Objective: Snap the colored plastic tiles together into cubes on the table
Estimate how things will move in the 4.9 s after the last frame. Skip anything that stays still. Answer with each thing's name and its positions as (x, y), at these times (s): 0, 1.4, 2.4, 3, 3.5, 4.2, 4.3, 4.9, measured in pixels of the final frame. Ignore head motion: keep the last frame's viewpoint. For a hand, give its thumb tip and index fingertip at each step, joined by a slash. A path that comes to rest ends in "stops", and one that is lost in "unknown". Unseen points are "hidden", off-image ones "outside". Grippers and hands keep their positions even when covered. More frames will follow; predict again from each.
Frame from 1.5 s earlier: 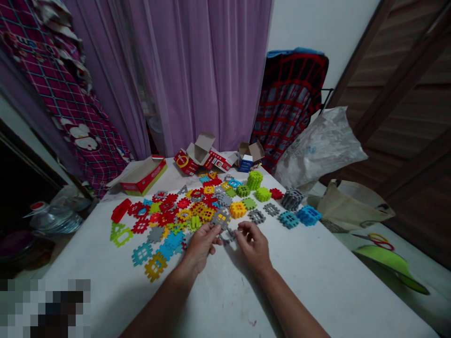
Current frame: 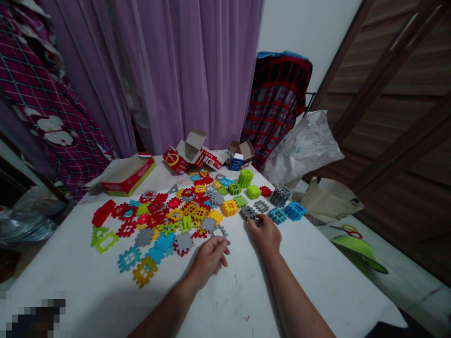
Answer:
gray open-frame tile: (180, 193) (180, 193) (179, 192) (189, 205) (218, 221) (222, 228) (221, 229) (221, 222)
left hand: (230, 242)/(229, 245) (228, 241)/(227, 244) (183, 203)/(188, 201) (196, 201)/(192, 206) (216, 221)/(213, 224) (217, 225)/(216, 229) (217, 225)/(217, 229) (222, 225)/(214, 218)
right hand: (250, 219)/(255, 217) (251, 219)/(256, 217) (257, 220)/(256, 217) (257, 220)/(255, 216) (240, 227)/(237, 218) (230, 234)/(228, 223) (231, 232)/(228, 223) (227, 232)/(230, 225)

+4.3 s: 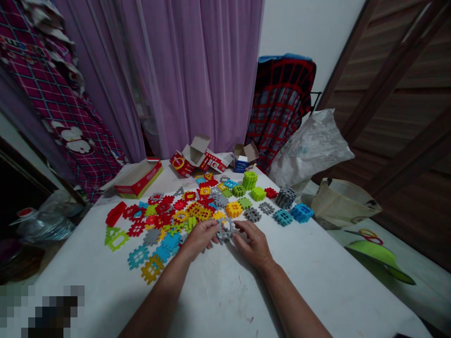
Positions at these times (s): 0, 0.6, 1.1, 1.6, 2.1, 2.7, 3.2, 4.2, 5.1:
gray open-frame tile: (225, 228) (225, 221) (236, 219) (295, 191) (289, 191) stops
left hand: (221, 225)/(222, 229) (226, 225)/(218, 219) (230, 224)/(224, 219) (239, 238)/(238, 235) (239, 240)/(238, 237) stops
right hand: (235, 233)/(232, 223) (231, 233)/(234, 226) (243, 226)/(246, 221) (296, 194)/(301, 194) (290, 193)/(295, 194) (289, 195)/(296, 193) (287, 197)/(290, 186) (300, 199)/(294, 188) (297, 200)/(291, 199)

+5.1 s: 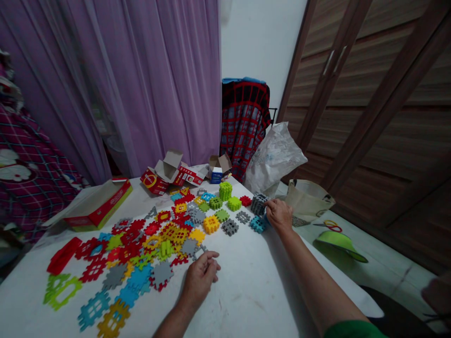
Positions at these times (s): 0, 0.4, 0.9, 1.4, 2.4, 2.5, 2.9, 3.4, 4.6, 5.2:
red window tile: hidden hidden hidden hidden (119, 242) (121, 241) (196, 250) (205, 256) (203, 254) (220, 246)
left hand: (217, 261)/(217, 257) (218, 260)/(217, 256) (208, 269)/(212, 264) (139, 292)/(141, 277) (136, 229)/(134, 227) (132, 226)/(134, 224) (185, 257)/(195, 245) (192, 259)/(198, 244) (195, 256)/(197, 251) (162, 245)/(166, 238)
right hand: (268, 206)/(264, 206) (262, 224)/(256, 221) (240, 237)/(238, 238) (230, 249)/(229, 248) (224, 251)/(222, 254) (223, 251)/(222, 254) (212, 250)/(211, 249) (210, 250)/(211, 250) (206, 266)/(211, 253) (223, 254)/(229, 247)

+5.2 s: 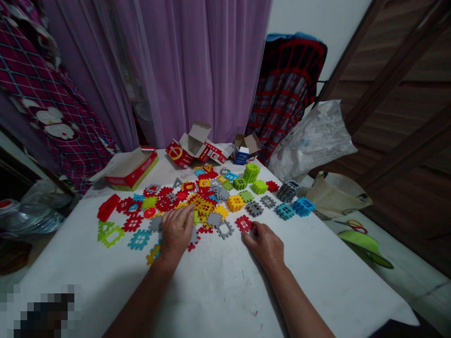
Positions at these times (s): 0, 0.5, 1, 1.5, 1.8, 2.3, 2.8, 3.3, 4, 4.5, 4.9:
red open-frame tile: (134, 208) hidden hidden hidden (130, 214) (130, 209) (184, 219) (215, 231) (222, 234) (213, 227) (214, 228)
left hand: (191, 213)/(194, 207) (138, 205)/(138, 199) (121, 212)/(122, 205) (143, 216)/(147, 211) (134, 214)/(135, 207) (137, 210)/(131, 204) (187, 221)/(194, 219) (207, 231)/(213, 230) (217, 233)/(217, 224) (214, 230)/(208, 224) (216, 232)/(210, 224)
right hand: (245, 231)/(250, 226) (247, 231)/(252, 226) (248, 229)/(255, 223) (252, 230)/(253, 228) (253, 231)/(254, 229) (253, 230)/(253, 228) (244, 230)/(243, 227) (222, 231)/(224, 228) (229, 226)/(228, 224) (218, 239)/(221, 231) (219, 243)/(222, 233)

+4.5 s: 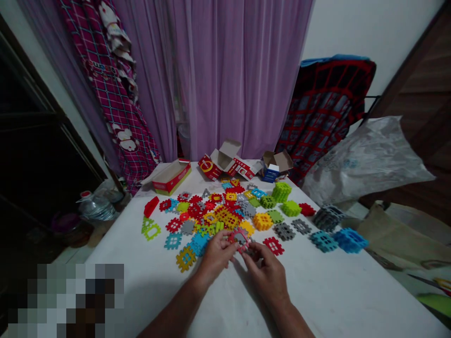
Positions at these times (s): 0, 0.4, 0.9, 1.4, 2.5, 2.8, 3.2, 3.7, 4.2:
red open-frame tile: (239, 240) (241, 242) (276, 241) (274, 244) stops
red square tile: (166, 205) (166, 205) (166, 205) (166, 205) (166, 205) (166, 205) (170, 207) (168, 209) (208, 222)
left hand: (241, 243)/(234, 236) (242, 246)/(235, 237) (226, 238)/(225, 231) (220, 237)/(220, 230) (198, 222)/(201, 218) (169, 212)/(168, 203) (172, 214)/(172, 208) (168, 213)/(169, 212) (207, 229)/(208, 219)
right hand: (244, 253)/(247, 247) (244, 257)/(248, 249) (279, 249)/(285, 248) (276, 253)/(283, 252) (278, 252)/(284, 256) (280, 252)/(284, 256) stops

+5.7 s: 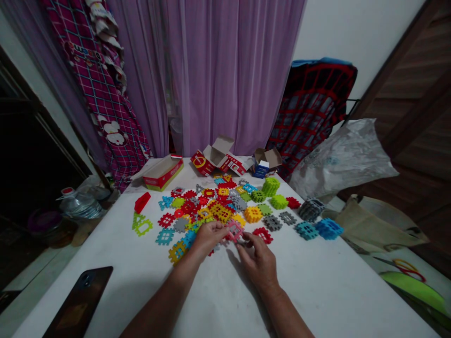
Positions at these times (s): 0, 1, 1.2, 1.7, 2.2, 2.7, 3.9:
red square tile: (234, 231) (262, 234) stops
left hand: (232, 227)/(228, 234) (183, 205)/(185, 207) (182, 206)/(185, 209) (183, 207)/(185, 209) (182, 206)/(185, 209) (179, 206)/(181, 207) (178, 196)/(175, 192)
right hand: (240, 244)/(242, 234) (264, 243)/(271, 242) (265, 243)/(270, 242) (265, 244)/(272, 241) (265, 244)/(271, 242) (267, 241)/(273, 243) (283, 242)/(280, 243)

